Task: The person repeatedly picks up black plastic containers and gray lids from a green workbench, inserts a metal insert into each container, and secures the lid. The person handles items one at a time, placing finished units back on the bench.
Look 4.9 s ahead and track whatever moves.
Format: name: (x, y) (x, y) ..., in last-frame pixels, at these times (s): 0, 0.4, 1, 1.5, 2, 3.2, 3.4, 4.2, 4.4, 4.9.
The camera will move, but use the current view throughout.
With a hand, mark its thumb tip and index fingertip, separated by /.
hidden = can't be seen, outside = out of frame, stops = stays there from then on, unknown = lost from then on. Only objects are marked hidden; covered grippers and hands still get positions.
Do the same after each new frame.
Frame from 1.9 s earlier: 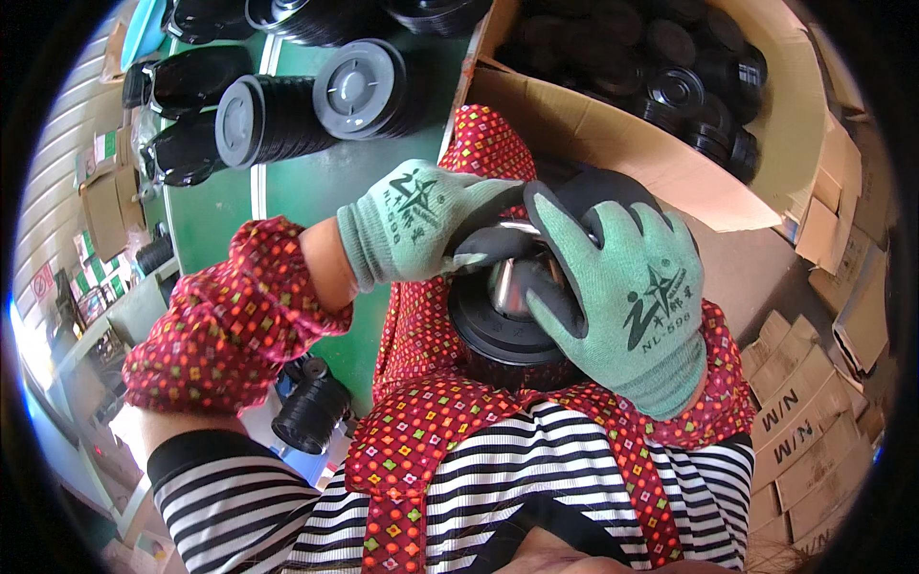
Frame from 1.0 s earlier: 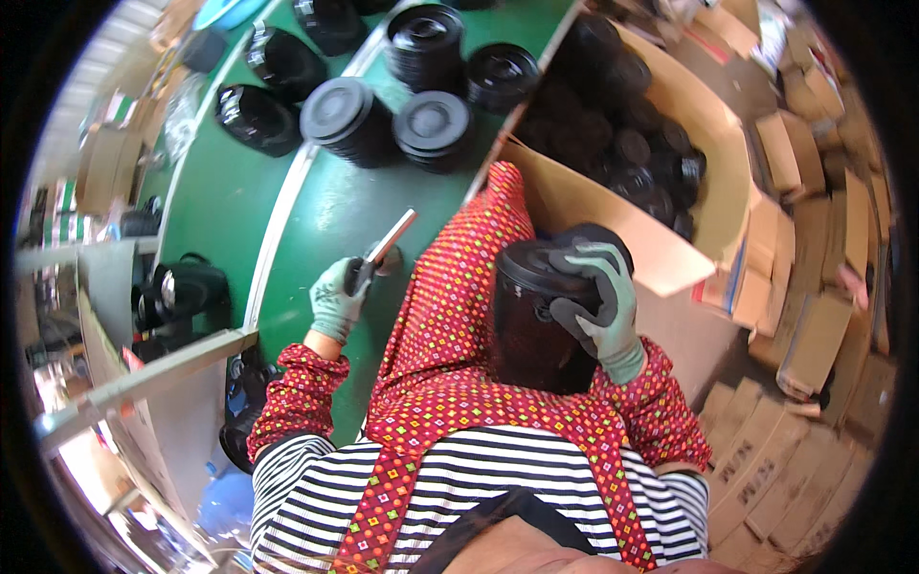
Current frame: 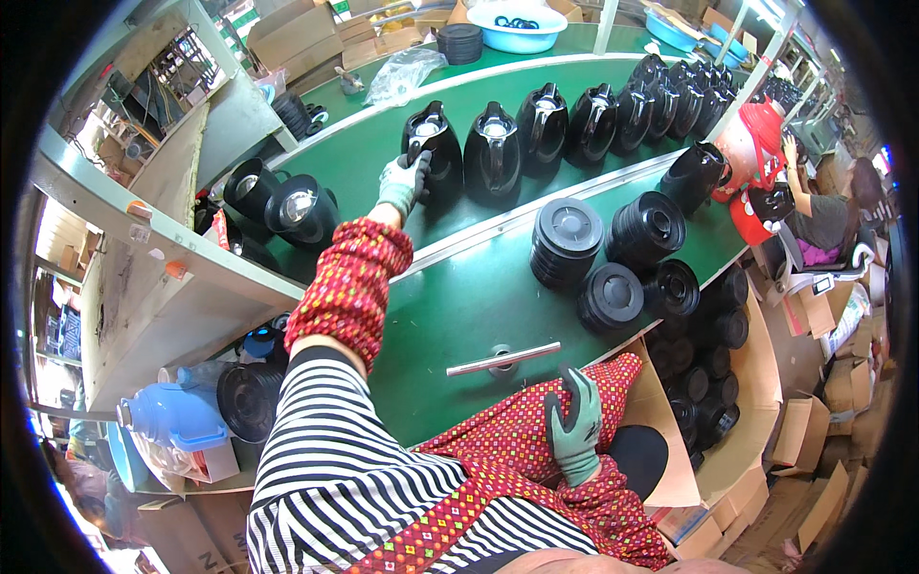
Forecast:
black plastic jug: (302, 212) (302, 212) (482, 271) (598, 411) (509, 385) (596, 442) (600, 440) (630, 470) (622, 474) (624, 479)
round dark gray lid: (616, 293) (616, 293) (616, 293) (616, 293) (612, 292) (668, 493) (672, 490) (690, 496) (661, 499) (664, 506)
left hand: (430, 152)/(424, 164) (359, 205)/(307, 183) (456, 329)/(460, 310) (516, 346)/(514, 293) (487, 357)/(526, 339) (565, 352)/(596, 384) (554, 414)/(578, 384) (580, 426)/(601, 387) (587, 436)/(616, 399) (579, 435)/(604, 399)
right hand: (548, 401)/(565, 371) (542, 403)/(557, 375) (559, 357)/(597, 305) (658, 438)/(638, 407) (584, 313)/(603, 278) (605, 523)/(688, 446) (638, 515)/(688, 435) (646, 510)/(701, 439) (695, 447)/(645, 420) (695, 464)/(648, 427)

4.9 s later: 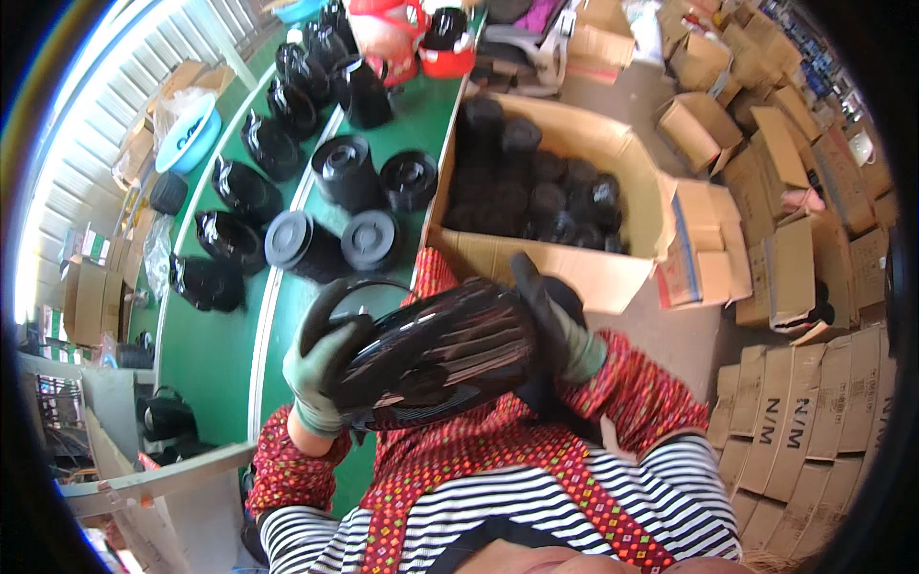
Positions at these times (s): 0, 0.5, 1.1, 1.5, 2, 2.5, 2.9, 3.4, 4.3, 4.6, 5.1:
metal T-handle wrench: (338, 354) (338, 354) (338, 354) (338, 354) (338, 354) (338, 354) (338, 354) (338, 354) (447, 271) (470, 263) (479, 285)
black plastic jug: (438, 354) (418, 339) (416, 318) (434, 322) (440, 340) (458, 350) (439, 328) (523, 333) (502, 415) stops
round dark gray lid: (528, 327) (511, 323) (505, 296) (507, 303) hidden hidden hidden (545, 274) (499, 399) stops
left hand: (382, 360)/(359, 323) (404, 352)/(381, 297) (356, 329)/(359, 284) (373, 325)/(367, 289) (390, 394)/(394, 301) (436, 404)/(443, 358) (441, 382)/(408, 277) (438, 419)/(401, 351) (428, 302)/(427, 230) (550, 327)/(558, 290) (579, 342)/(576, 307)
right hand: (514, 268)/(451, 289) (510, 335)/(466, 271) (513, 287)/(482, 235) (488, 294)/(462, 274) (471, 378)/(432, 311) (462, 381)/(439, 354) (488, 368)/(500, 263) (530, 269)/(531, 267) (446, 262)/(431, 241) (465, 281)/(446, 275) (470, 305)/(446, 290)

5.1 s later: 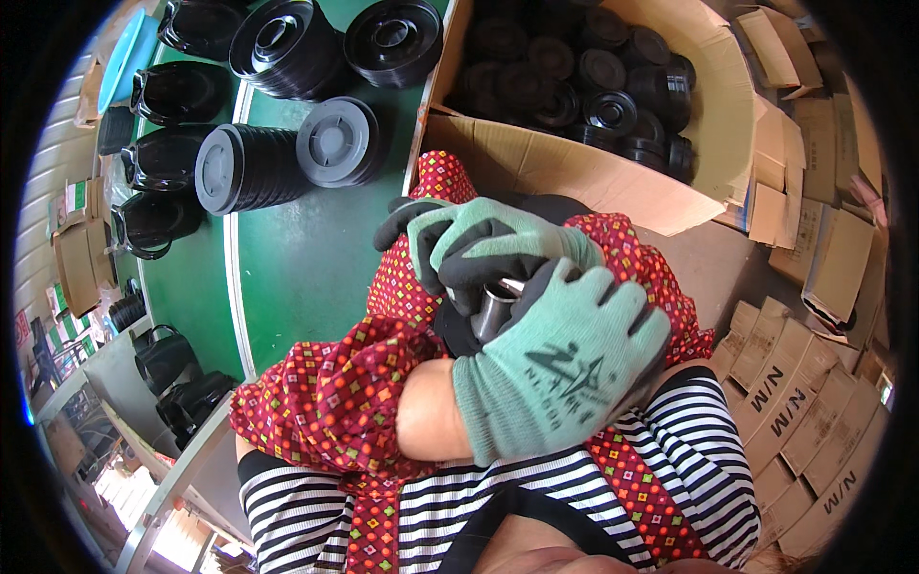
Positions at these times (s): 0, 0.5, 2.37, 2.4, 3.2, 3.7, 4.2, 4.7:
metal T-handle wrench: (498, 301) (474, 327) (503, 283) (501, 285) (385, 199) (337, 287) stops
black plastic jug: (462, 327) (462, 327) (462, 327) (462, 327) (462, 327) (461, 315) (193, 296) (169, 275)
round dark gray lid: (459, 319) (459, 319) (459, 319) (459, 319) (459, 319) (482, 202) hidden hidden
left hand: (628, 384)/(640, 331) (449, 284)/(512, 249) (487, 255)/(480, 243) (485, 257)/(481, 241) (347, 230)/(348, 218) (371, 350)/(306, 300) (211, 314)/(222, 303) (178, 292)/(170, 321)
right hand: (482, 315)/(442, 293) (498, 296)/(498, 239) (483, 304)/(518, 243) (483, 302)/(519, 243) (521, 316)/(516, 233) (551, 209)/(529, 185) (373, 253)/(373, 227) (396, 281)/(381, 258)

